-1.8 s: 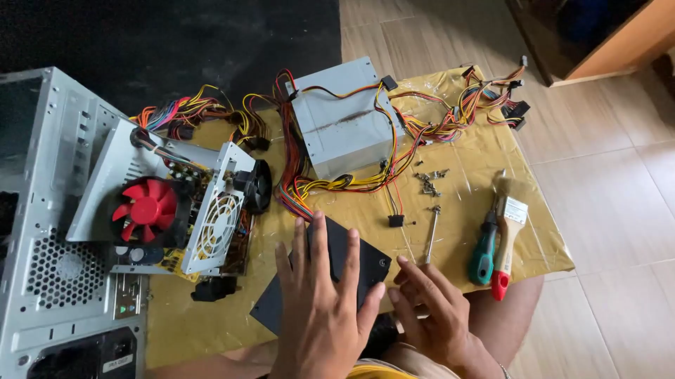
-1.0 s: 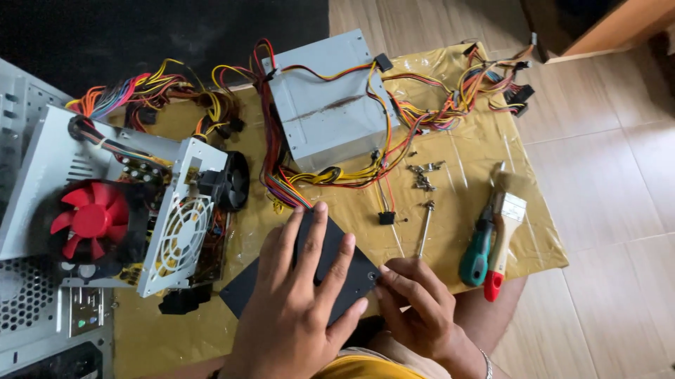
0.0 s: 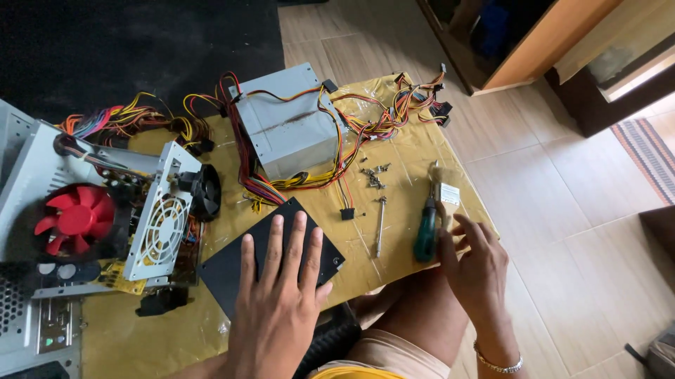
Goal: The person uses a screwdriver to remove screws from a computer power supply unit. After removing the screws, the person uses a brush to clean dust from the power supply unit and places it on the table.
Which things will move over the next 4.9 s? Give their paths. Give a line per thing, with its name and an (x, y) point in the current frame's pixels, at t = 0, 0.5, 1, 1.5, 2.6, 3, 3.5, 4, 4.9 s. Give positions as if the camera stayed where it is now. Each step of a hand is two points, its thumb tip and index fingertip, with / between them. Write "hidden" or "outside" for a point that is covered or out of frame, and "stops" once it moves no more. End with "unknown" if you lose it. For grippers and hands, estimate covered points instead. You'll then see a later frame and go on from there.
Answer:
paintbrush with red-tipped wooden handle: (448, 210) (461, 177) (440, 179) stops
green-handled screwdriver: (426, 226) (426, 226) (426, 226) (428, 229) (483, 206) (469, 192) (443, 188) (476, 193) (537, 261)
thick metal screwdriver shaft: (435, 178) (435, 178) (435, 178) (435, 178) (427, 235) (404, 199) (393, 196) (404, 210) (417, 279)
left hand: (333, 286)/(318, 229) (330, 291)/(309, 227) (311, 303)/(286, 239) (333, 294)/(297, 232) (395, 272)/(387, 252) (384, 271)/(387, 255) (382, 273)/(385, 257) (402, 288)/(384, 256) (368, 290)/(374, 282)
right hand: (445, 233)/(453, 219) (461, 189)/(464, 182) (441, 197)/(442, 192) (412, 245)/(431, 220) (461, 212)/(511, 182) (454, 198)/(506, 181) (427, 196)/(472, 178) (471, 192)/(515, 174) (546, 270)/(609, 240)

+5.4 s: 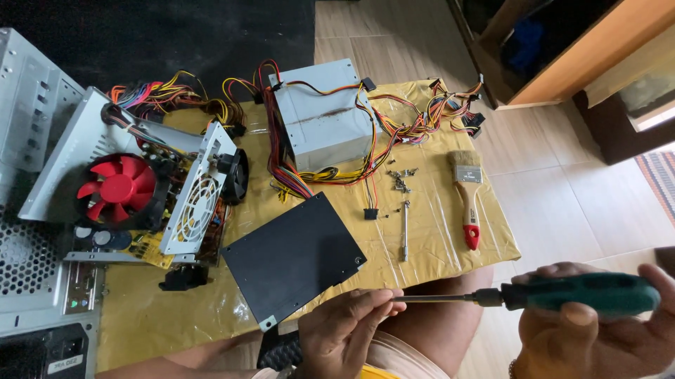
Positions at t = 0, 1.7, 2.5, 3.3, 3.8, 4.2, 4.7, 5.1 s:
green-handled screwdriver: (570, 294) (412, 246) (414, 246) (408, 240) (391, 240) (398, 231) (406, 227) (401, 232)
thick metal screwdriver shaft: (435, 299) (347, 255) (351, 255) (348, 253) (335, 250) (342, 249) stops
left hand: (384, 309)/(390, 290) (323, 265)/(324, 254) (324, 260)/(320, 250) (323, 265)/(326, 251) (322, 267)/(328, 249) (324, 269)/(329, 248) (322, 274)/(330, 249) (328, 271)/(332, 249)
right hand: (577, 297)/(649, 276) (424, 270)/(451, 210) (451, 230)/(439, 217) (448, 257)/(448, 208) (409, 277)/(426, 202) (426, 261)/(441, 199) (409, 250)/(445, 182) (400, 255)/(435, 191)

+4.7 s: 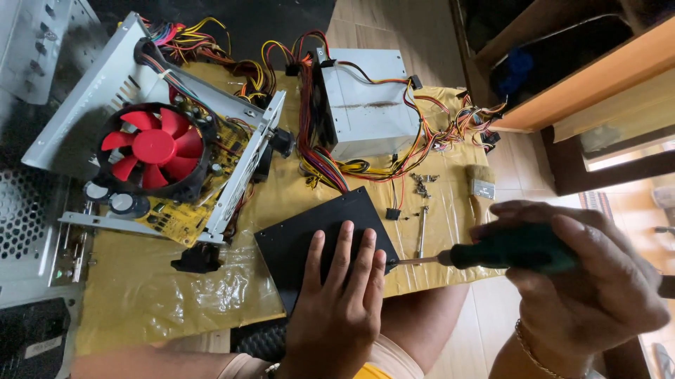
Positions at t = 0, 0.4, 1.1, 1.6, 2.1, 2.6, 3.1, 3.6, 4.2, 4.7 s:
green-handled screwdriver: (506, 251) (513, 256) (514, 267) (518, 263) (515, 258) (514, 252) (519, 266) (549, 292) (415, 369) (450, 359)
thick metal screwdriver shaft: (418, 261) (419, 262) (419, 264) (422, 263) (421, 262) (421, 263) (422, 269) (444, 275) (386, 368) (401, 358)
left hand: (377, 279)/(382, 254) (380, 276)/(383, 253) (384, 277)/(385, 252) (385, 277)/(383, 251) (379, 276)/(382, 253) (381, 274)/(382, 253) (383, 270)/(380, 253) (419, 316)/(393, 267) (418, 370)/(421, 346) (439, 353)/(435, 351)
right hand: (509, 275)/(565, 213) (511, 280)/(561, 221) (521, 296)/(562, 242) (504, 281)/(562, 229) (504, 293)/(574, 223) (496, 283)/(583, 226) (508, 287)/(515, 247) (561, 293)/(569, 282) (418, 370)/(398, 370) (447, 367)/(421, 354)

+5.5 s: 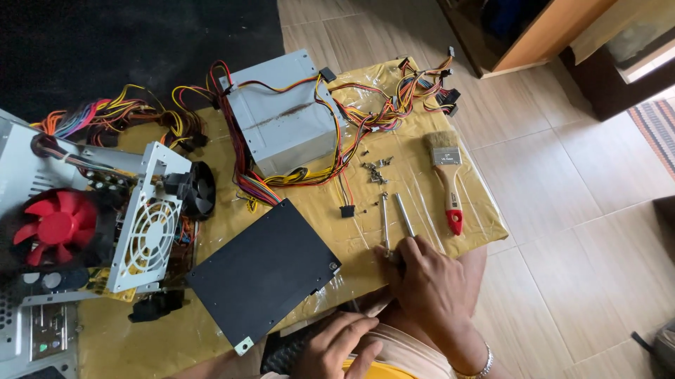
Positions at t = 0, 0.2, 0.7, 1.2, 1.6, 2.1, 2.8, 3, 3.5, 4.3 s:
green-handled screwdriver: (397, 259) (395, 261) (414, 278) (454, 318) (426, 329) (382, 333) (404, 316) (424, 312) (461, 309) (460, 291)
thin metal screwdriver shaft: (385, 222) (385, 222) (392, 248) (400, 276) (381, 327) (342, 329) (363, 309) (381, 279) (407, 277) (406, 231)
left hand: (379, 339)/(375, 320) (393, 314)/(389, 281) (441, 293)/(407, 221) (401, 279)/(389, 247) (377, 318)/(381, 310) (338, 336)/(329, 319) (374, 319)/(356, 299) (381, 264)/(372, 253) (369, 184)/(375, 195) (239, 322)/(228, 301)
right hand: (383, 250)/(404, 264) (395, 257)/(407, 267) (415, 277)/(422, 281) (417, 304)/(425, 311) (422, 338)/(398, 330) (361, 344)/(353, 315) (378, 333)/(378, 287) (407, 320)/(398, 293) (439, 313)/(432, 279) (445, 301)/(453, 254)

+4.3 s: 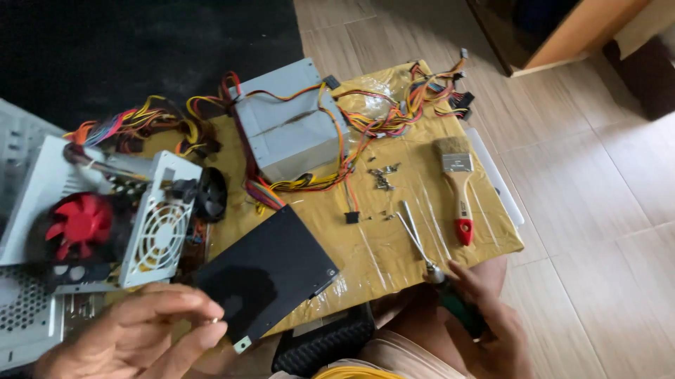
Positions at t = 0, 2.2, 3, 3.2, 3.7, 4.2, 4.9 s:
green-handled screwdriver: (458, 304) (432, 330) (461, 279) (476, 263) (389, 174) (330, 166) (227, 183)
thin metal screwdriver shaft: (411, 238) (321, 331) (358, 274) (363, 260) (302, 216) (271, 217) (201, 228)
small silver screw: (213, 321) hidden (324, 273) (328, 258) (277, 226) (251, 228) (194, 237)
left hand: (222, 325)/(211, 305) outside/(214, 338) (318, 306)/(258, 218) (317, 316)/(258, 225) (312, 318)/(256, 231) stops
right hand: (443, 313)/(452, 265) (437, 342)/(472, 290) (462, 284)/(517, 242) (492, 257)/(476, 276) (384, 190)/(428, 110) (328, 183)/(349, 101) (245, 208)/(206, 130)

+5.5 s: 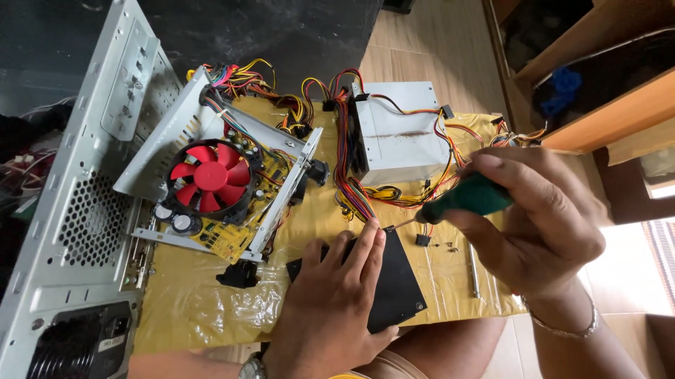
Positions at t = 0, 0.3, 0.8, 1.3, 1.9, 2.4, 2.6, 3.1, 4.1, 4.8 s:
green-handled screwdriver: (464, 200) (453, 191) (449, 197) (461, 190) (457, 168) (474, 168) (473, 182) (487, 187) (474, 181) (483, 193)
thin metal screwdriver shaft: (404, 223) (405, 223) (409, 232) (414, 231) (434, 217) hidden hidden hidden hidden hidden
small silver screw: (390, 228) (392, 229) (399, 239) (403, 241) (429, 228) hidden hidden hidden hidden hidden
left hand: (401, 330)/(380, 231) (400, 330)/(380, 231) (402, 333)/(381, 233) (399, 331)/(382, 233) (400, 329)/(385, 235) (406, 326)/(392, 232) (408, 326)/(391, 235) (402, 331)/(390, 236) (454, 215)/(445, 194) (459, 216)/(453, 197)
right hand: (452, 215)/(483, 158) (455, 218)/(456, 158) (448, 213)/(454, 152) (440, 209)/(460, 149) (434, 193)/(440, 128) (451, 198)/(455, 127) (435, 201)/(449, 138) (459, 215)/(460, 138) (503, 210)/(497, 129) (486, 216)/(483, 140)

